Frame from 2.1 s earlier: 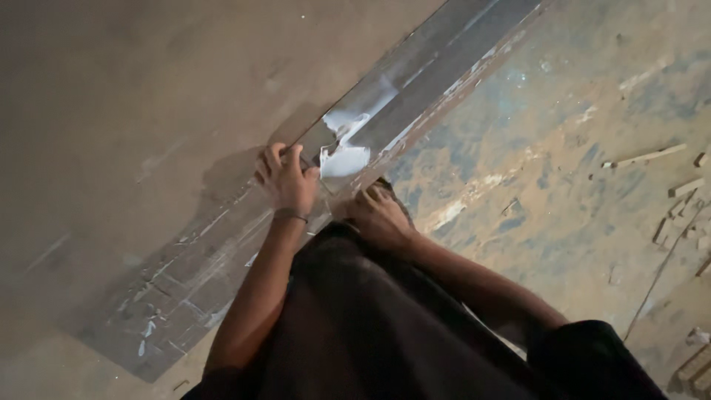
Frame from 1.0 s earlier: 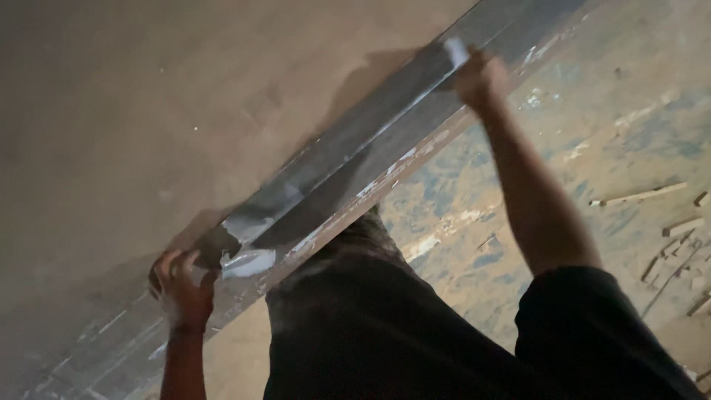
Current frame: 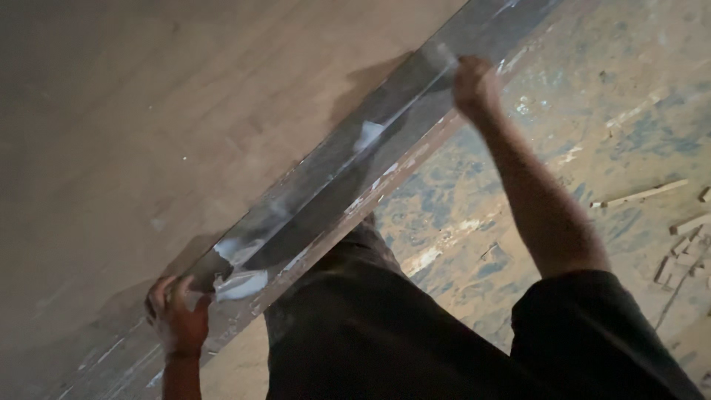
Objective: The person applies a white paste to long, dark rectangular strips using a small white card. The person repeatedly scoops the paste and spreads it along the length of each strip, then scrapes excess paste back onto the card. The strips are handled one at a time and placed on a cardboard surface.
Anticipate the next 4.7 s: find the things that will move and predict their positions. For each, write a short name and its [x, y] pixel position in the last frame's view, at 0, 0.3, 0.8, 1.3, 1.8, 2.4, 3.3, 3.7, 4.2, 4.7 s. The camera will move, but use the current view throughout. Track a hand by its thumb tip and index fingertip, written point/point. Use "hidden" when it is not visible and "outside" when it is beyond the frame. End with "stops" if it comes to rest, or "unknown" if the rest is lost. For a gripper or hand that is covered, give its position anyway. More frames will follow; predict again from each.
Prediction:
small white spreader card: [444, 56] [391, 102] [221, 255] [222, 243] [206, 248] [231, 291] [217, 298] [244, 293] [253, 306] [268, 206]
left hand: [210, 300]/[191, 281] [211, 295]/[189, 281] [201, 300]/[185, 281] [174, 328]/[159, 315] [149, 356]/[136, 347] [140, 361]/[124, 354] [139, 359]/[128, 350] [138, 358]/[124, 352] [144, 353]/[130, 348] [138, 357]/[126, 354]
right hand: [453, 65]/[451, 49] [403, 116]/[399, 104] [244, 266]/[235, 247] [243, 263]/[239, 251] [225, 265]/[217, 253] [242, 311]/[233, 289] [230, 301]/[223, 295] [251, 300]/[247, 287] [267, 328]/[253, 310] [273, 216]/[281, 210]

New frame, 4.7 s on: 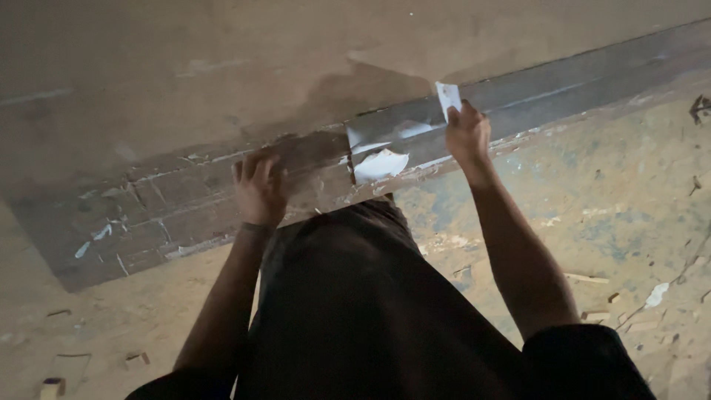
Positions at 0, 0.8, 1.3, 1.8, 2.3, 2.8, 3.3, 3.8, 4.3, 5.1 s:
small white spreader card: [449, 99] [359, 117] [368, 124] [426, 148] [441, 122] [332, 143] [491, 133] [476, 132] [502, 125] [436, 139]
long dark laminate strip: [533, 113] [533, 113] [533, 113] [533, 113] [533, 113] [533, 113] [550, 112] [544, 113] [552, 111] [566, 111]
left hand: [281, 167]/[277, 156] [273, 168]/[269, 154] [276, 168]/[274, 159] [278, 172]/[274, 160] [278, 172]/[274, 160] [274, 173]/[273, 162] [346, 188]/[341, 176] [353, 185]/[352, 176] [358, 179]/[358, 171] [380, 174]/[379, 163]
right hand: [452, 109]/[455, 109] [358, 134]/[364, 132] [373, 132]/[377, 133] [435, 168]/[434, 150] [448, 139]/[448, 129] [355, 153]/[357, 148] [495, 140]/[491, 142] [481, 153]/[479, 139] [508, 142]/[503, 134] [441, 157]/[437, 156]

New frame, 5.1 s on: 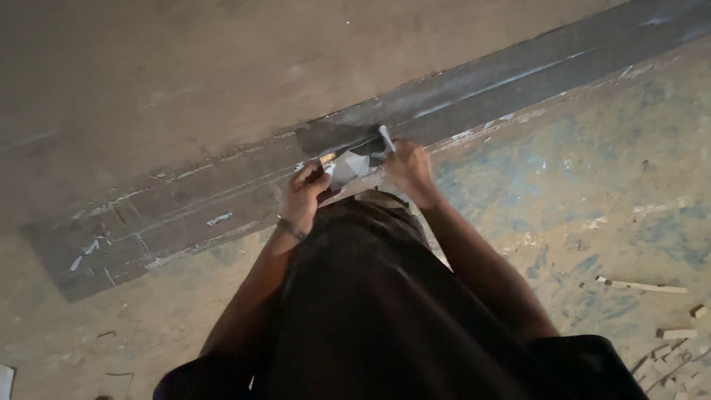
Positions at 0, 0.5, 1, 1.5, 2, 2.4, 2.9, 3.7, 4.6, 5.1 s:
small white spreader card: [387, 139] [345, 153] [325, 213] [376, 180] [343, 230] [375, 153] [362, 158] [412, 157] [393, 154] [373, 157]
left hand: [327, 177]/[326, 167] [297, 163]/[330, 166] [266, 153]/[322, 169] [319, 166]/[332, 159] [325, 161]/[332, 163] [332, 159]/[338, 165] [323, 145]/[333, 152] [325, 153]/[332, 158] [337, 153]/[342, 161] [338, 157]/[352, 160]
right hand: [394, 155]/[392, 155] [353, 166]/[353, 163] [344, 210]/[339, 201] [381, 185]/[377, 168] [355, 232]/[352, 217] [382, 161]/[374, 151] [370, 165]/[365, 160] [420, 175]/[411, 165] [395, 167]/[393, 167] [377, 167]/[370, 159]

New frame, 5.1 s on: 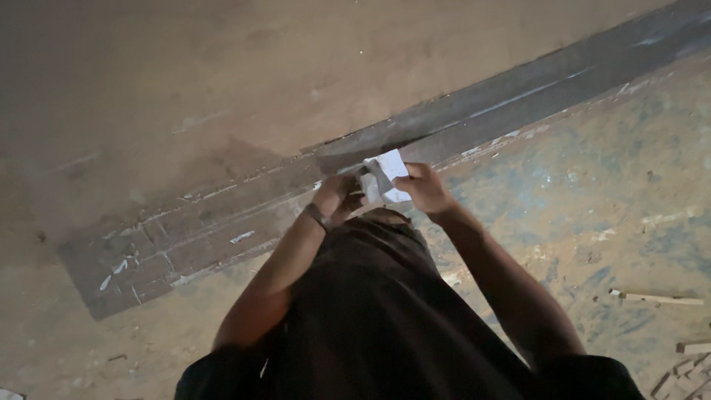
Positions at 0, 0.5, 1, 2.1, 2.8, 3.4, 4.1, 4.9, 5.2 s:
small white spreader card: [390, 173] [389, 170] [383, 175] [422, 213] [654, 328] [421, 181] [387, 168] [496, 169] [537, 168]
long dark laminate strip: [539, 102] [538, 96] [539, 95] [527, 105] [559, 96] [548, 102] [551, 102] [514, 96] [514, 96]
left hand: [355, 174]/[369, 177] [361, 160]/[379, 171] [375, 156]/[387, 169] [357, 163]/[377, 179] [357, 162]/[366, 179] [345, 168]/[360, 177] [362, 183]/[372, 177] [295, 192]/[298, 198] [312, 184]/[310, 189]
right hand: [394, 182]/[387, 175] [399, 181]/[392, 177] [394, 184]/[387, 179] [444, 222]/[434, 225] [658, 309]/[643, 289] [430, 194]/[422, 179] [397, 174]/[387, 165] [482, 188]/[495, 170] [549, 190]/[542, 179]

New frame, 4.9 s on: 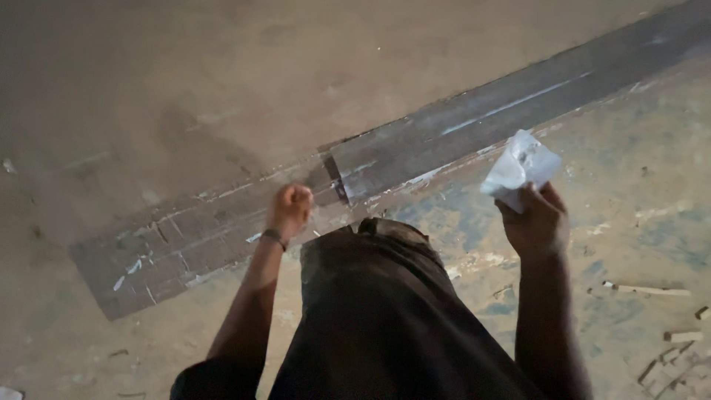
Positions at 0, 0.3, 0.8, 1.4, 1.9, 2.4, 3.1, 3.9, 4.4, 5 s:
small white spreader card: [521, 170] [561, 169] [708, 210] outside outside outside outside outside outside outside
left hand: [311, 191]/[313, 196] [330, 182]/[327, 187] [414, 241]/[402, 245] [676, 190]/[645, 187] outside outside outside outside outside outside
right hand: [506, 189]/[519, 171] [573, 191]/[565, 180] outside/[708, 206] outside outside outside outside outside outside outside

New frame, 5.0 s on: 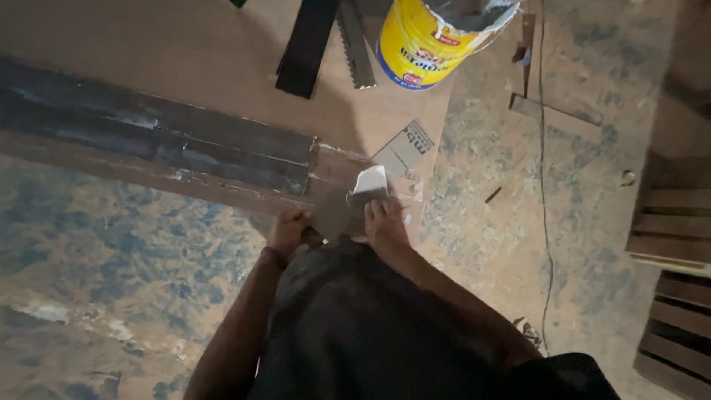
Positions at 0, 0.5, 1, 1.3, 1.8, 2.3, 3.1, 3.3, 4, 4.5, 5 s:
small white spreader card: [369, 196] [406, 182] [353, 210] [359, 227] [375, 245] [438, 216] [347, 205] [341, 226] [368, 185] [364, 193] [353, 216]
short grey laminate strip with printed text: [372, 180] [369, 185] [375, 184] [379, 196] [392, 205] [374, 197] [366, 187] [366, 188] [369, 181] stops
left hand: [308, 215]/[314, 222] [312, 227]/[315, 230] [331, 242]/[333, 231] [332, 243]/[340, 231] [344, 246]/[344, 239] [317, 227]/[326, 233] [316, 223]/[324, 226] [314, 226]/[321, 223] [316, 221]/[318, 224] [316, 219]/[322, 220] [320, 213]/[324, 217]
right hand: [366, 232]/[371, 207] [420, 195]/[415, 180] [356, 221]/[350, 203] [369, 243]/[363, 226] [386, 257]/[378, 246] [441, 234]/[437, 222] [351, 213]/[350, 209] [349, 230]/[353, 225] [368, 195]/[369, 188] [359, 207]/[359, 200] [364, 223]/[361, 217]

